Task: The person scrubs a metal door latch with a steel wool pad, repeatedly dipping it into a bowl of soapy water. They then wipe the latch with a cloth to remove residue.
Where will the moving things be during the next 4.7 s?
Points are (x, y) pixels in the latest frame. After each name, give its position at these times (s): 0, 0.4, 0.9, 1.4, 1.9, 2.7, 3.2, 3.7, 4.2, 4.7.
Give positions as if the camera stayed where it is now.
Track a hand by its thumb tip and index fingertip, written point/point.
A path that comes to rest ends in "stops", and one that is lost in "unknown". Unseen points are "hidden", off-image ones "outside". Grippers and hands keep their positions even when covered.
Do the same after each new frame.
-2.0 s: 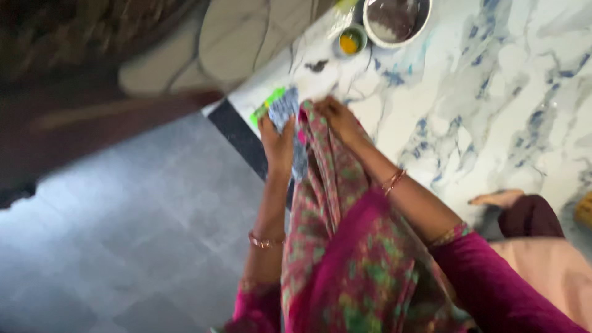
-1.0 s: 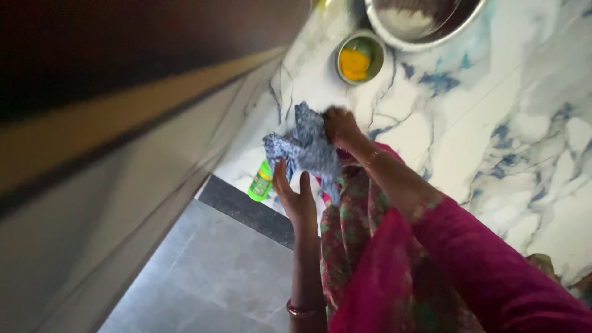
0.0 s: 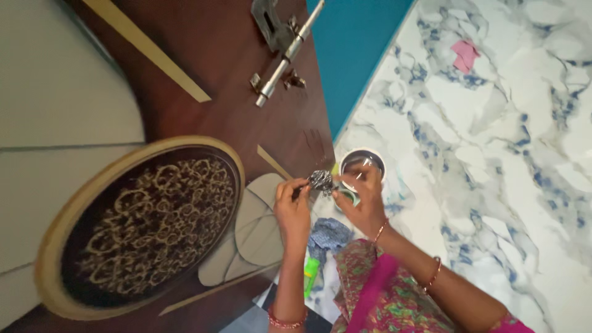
steel wool pad: (320, 180) (328, 94) (347, 35) (326, 39) (340, 43) (334, 42) (322, 48) (325, 53) (328, 37) (330, 34)
metal door latch bolt with hasp: (289, 54) (289, 54) (319, 38) (314, 41) (315, 42) (304, 49) (301, 47) stops
left hand: (305, 188)/(305, 183) (308, 118)/(307, 104) (268, 118)/(263, 108) (265, 116)/(268, 119) (267, 121)/(268, 117) (265, 120)/(266, 114) (263, 117)/(266, 111) (266, 115)/(267, 116) (267, 121)/(268, 117) (266, 120)/(266, 116)
right hand: (334, 197)/(336, 175) (327, 102)/(324, 85) (317, 32)/(325, 19) (315, 36)/(318, 34) (318, 22)/(326, 27) (318, 17)/(320, 24) (317, 29)/(315, 29) (317, 35)/(314, 34) (320, 21)/(318, 24) (318, 20)/(315, 19)

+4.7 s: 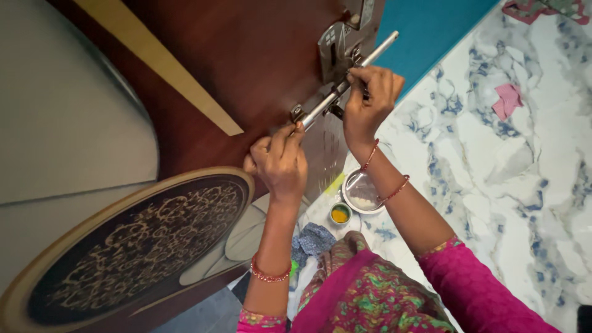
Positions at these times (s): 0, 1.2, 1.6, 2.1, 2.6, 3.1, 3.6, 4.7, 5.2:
steel wool pad: (361, 85) (344, 75) (340, 73) (340, 75) (348, 71) (346, 73) (347, 72) (341, 82) (340, 81)
metal door latch bolt with hasp: (345, 82) (350, 77) (348, 75) (349, 79) (357, 76) (357, 75) (354, 76) (353, 83) (353, 76)
left hand: (299, 133)/(301, 130) (300, 134)/(302, 131) (302, 136)/(302, 127) (325, 126)/(323, 111) (323, 127)/(320, 112) (319, 119)/(319, 111) (318, 113)/(318, 110) (316, 121)/(317, 116) (316, 112)/(318, 110)
right hand: (355, 73)/(354, 71) (331, 84)/(335, 86) (329, 87)/(329, 85) (329, 93)/(329, 86) (333, 89)/(334, 83) (331, 95)/(333, 90) (328, 90)/(331, 85) (324, 99)/(329, 94) (329, 93)/(335, 89)

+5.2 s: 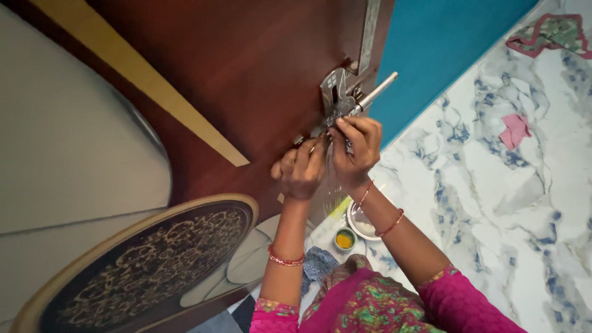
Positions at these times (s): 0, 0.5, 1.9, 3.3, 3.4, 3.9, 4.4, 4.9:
steel wool pad: (340, 114) (334, 104) (343, 93) (344, 127) (351, 117) (355, 117) (357, 120) (345, 118)
metal door latch bolt with hasp: (352, 109) (353, 102) (339, 114) (347, 106) (345, 105) (344, 111) (344, 112) (346, 108)
right hand: (331, 125)/(336, 121) (332, 106)/(330, 105) (342, 98)/(340, 98) (335, 111)/(336, 108) (339, 106)/(340, 103) (342, 108)/(342, 106) (345, 115)/(345, 113) (347, 122)/(340, 118)

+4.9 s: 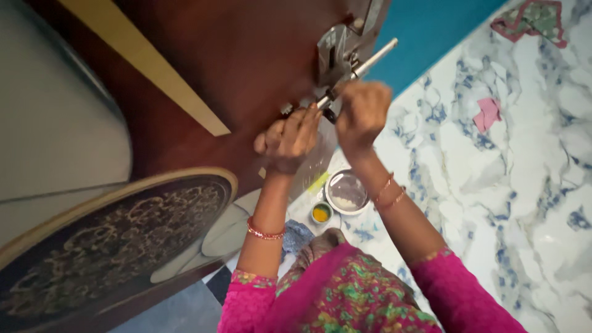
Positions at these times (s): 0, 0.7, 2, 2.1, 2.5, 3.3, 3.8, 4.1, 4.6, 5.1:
steel wool pad: (346, 89) (344, 87) (340, 77) (338, 63) (378, 87) (356, 88) (345, 93) (339, 92) (326, 98) (327, 89)
metal door latch bolt with hasp: (348, 78) (351, 78) (347, 74) (329, 89) (343, 80) (339, 81) (339, 81) (336, 80) (345, 77) (342, 74)
left hand: (316, 110)/(312, 105) (317, 108)/(312, 106) (313, 108)/(309, 103) (311, 107)/(307, 104) (311, 107)/(306, 104) (313, 109)/(307, 105) (312, 108)/(307, 105) (309, 109)/(305, 105) (303, 111)/(306, 107) (304, 112)/(306, 108)
right hand: (347, 95)/(341, 89) (340, 92)/(339, 89) (337, 85)/(335, 83) (336, 77)/(335, 77) (393, 67)/(386, 65) (346, 84)/(352, 77) (339, 90)/(344, 81) (332, 93)/(335, 84) (324, 98)/(327, 87) (321, 87)/(324, 76)

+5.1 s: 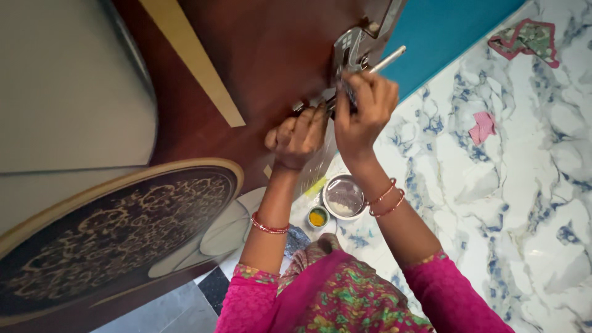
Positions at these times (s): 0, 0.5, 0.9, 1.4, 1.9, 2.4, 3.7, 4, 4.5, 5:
steel wool pad: (347, 88) (350, 54) (350, 61) (353, 92) (359, 68) (364, 74) (369, 76) (362, 92) (352, 89) (366, 85)
metal door latch bolt with hasp: (361, 74) (332, 102) (332, 101) (362, 75) (341, 96) (348, 89) (348, 90) (352, 82) (359, 74) (350, 82)
left hand: (320, 110)/(322, 106) (323, 109)/(320, 108) (322, 108)/(321, 105) (327, 106)/(325, 103) (326, 107)/(323, 104) (326, 108)/(321, 103) (343, 87)/(343, 70) (331, 84)/(331, 62) (325, 96)/(326, 71) (330, 105)/(331, 71)
right hand: (340, 85)/(345, 75) (344, 64)/(351, 50) (348, 69)/(352, 55) (349, 83)/(354, 72) (355, 73)/(360, 55) (358, 75)/(363, 60) (360, 85)/(375, 61) (345, 99)/(357, 72) (328, 99)/(338, 72) (338, 94)/(355, 68)

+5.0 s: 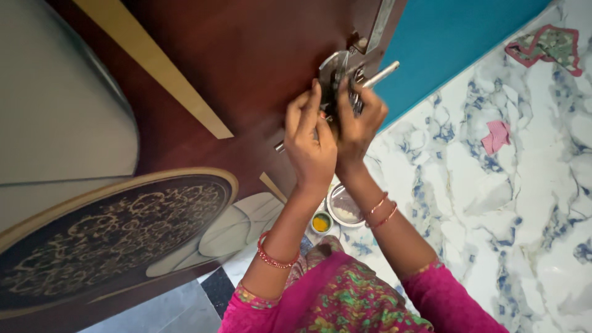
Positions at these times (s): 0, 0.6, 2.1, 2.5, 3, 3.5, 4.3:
steel wool pad: (354, 97) (344, 90) (315, 128) (313, 148) (336, 128) (347, 116) (347, 129)
metal door latch bolt with hasp: (337, 94) (327, 105) (342, 101) (346, 102) (343, 101) (344, 100) (341, 96)
left hand: (317, 116)/(317, 83) (317, 124)/(314, 88) (287, 150)/(285, 144) (288, 149)/(288, 142) (283, 151)/(285, 145) (287, 149)/(281, 134) (286, 142)/(279, 132)
right hand: (327, 106)/(342, 81) (316, 102)/(333, 75) (310, 142)/(297, 129) (312, 156)/(298, 136) (328, 139)/(317, 116) (341, 131)/(329, 105) (340, 135)/(336, 107)

